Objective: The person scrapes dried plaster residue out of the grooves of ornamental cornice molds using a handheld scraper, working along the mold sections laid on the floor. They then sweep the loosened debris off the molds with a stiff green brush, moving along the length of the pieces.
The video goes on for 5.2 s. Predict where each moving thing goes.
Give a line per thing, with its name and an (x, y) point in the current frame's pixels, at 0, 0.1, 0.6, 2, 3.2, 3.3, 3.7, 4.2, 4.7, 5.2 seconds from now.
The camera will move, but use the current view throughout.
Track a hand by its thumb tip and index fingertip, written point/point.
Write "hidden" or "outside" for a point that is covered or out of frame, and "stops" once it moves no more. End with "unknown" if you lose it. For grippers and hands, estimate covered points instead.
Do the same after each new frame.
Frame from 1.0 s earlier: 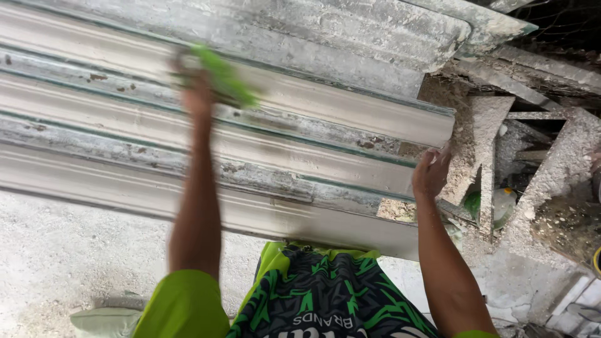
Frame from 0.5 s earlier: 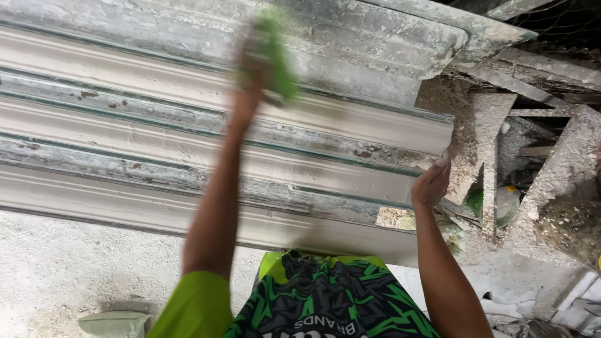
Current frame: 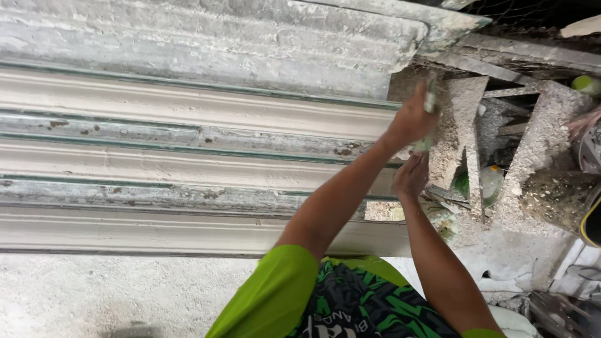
green hand brush: (428, 115) (423, 107) (441, 130) (400, 239) outside outside outside outside outside outside
left hand: (428, 105)/(419, 73) (407, 92)/(406, 68) (437, 113)/(425, 83) (400, 242)/(402, 219) outside outside outside/(82, 335) outside outside outside
right hand: (416, 151)/(418, 147) (415, 151)/(419, 146) (407, 145)/(424, 136) (427, 205)/(413, 192) (195, 312)/(192, 295) (181, 311)/(176, 293) (137, 302)/(127, 288) (21, 285)/(3, 271) outside outside

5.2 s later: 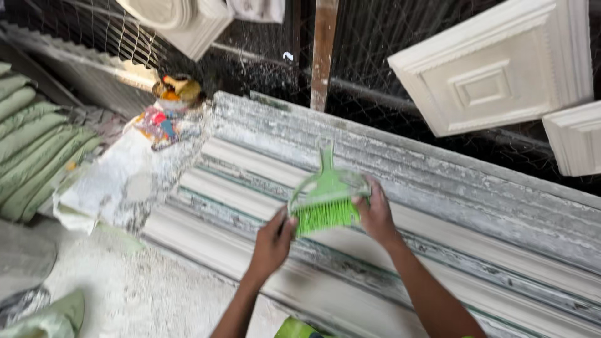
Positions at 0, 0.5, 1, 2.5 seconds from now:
green hand brush: (327, 196) outside hidden hidden
left hand: (294, 219)/(293, 203) outside (247, 190)/(246, 175) (216, 156)/(200, 150)
right hand: (356, 197)/(364, 175) outside (309, 239)/(319, 229) (360, 225)/(352, 233)

